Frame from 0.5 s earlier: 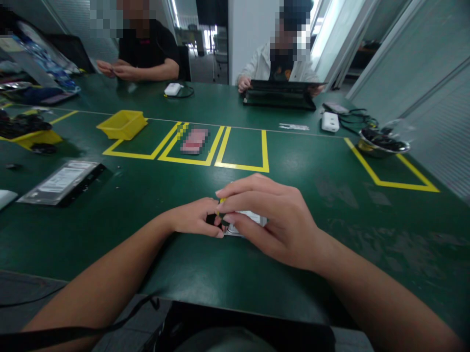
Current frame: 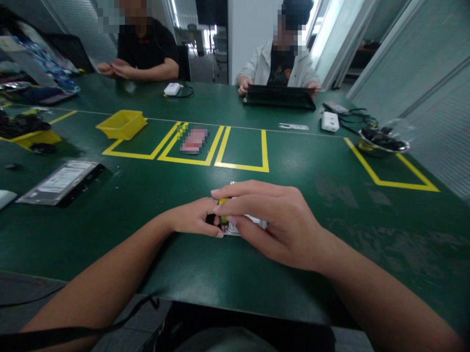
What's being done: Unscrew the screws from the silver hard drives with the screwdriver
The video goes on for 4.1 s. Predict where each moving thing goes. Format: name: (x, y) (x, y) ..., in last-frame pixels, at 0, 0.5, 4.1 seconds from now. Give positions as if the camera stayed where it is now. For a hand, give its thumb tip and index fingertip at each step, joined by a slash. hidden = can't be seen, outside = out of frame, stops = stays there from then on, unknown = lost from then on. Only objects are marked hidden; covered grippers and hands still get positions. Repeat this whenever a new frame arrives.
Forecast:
right hand: (241, 217)/(215, 218) (242, 216)/(214, 214) (230, 221)/(223, 219)

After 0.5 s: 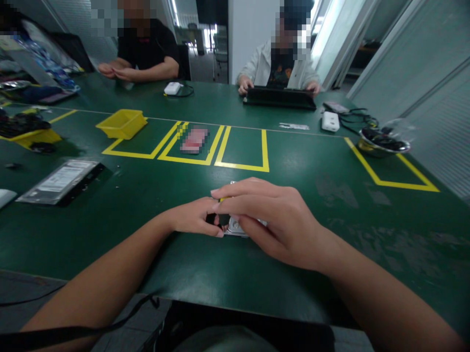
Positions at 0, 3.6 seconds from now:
right hand: (243, 216)/(215, 214) (230, 221)/(224, 219)

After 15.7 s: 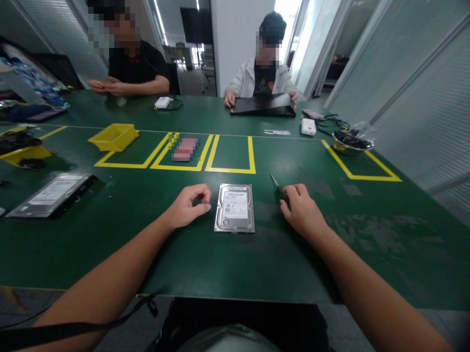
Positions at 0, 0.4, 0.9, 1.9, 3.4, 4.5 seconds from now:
left hand: (211, 204)/(205, 204) (250, 246)/(243, 247) (282, 281)/(277, 274) (282, 284)/(274, 272) (282, 284)/(274, 272) (282, 283)/(271, 275)
right hand: (284, 200)/(283, 194) (284, 195)/(286, 195) (286, 194)/(288, 197) (384, 209)/(385, 215) (395, 213)/(399, 216) (259, 208)/(260, 215)

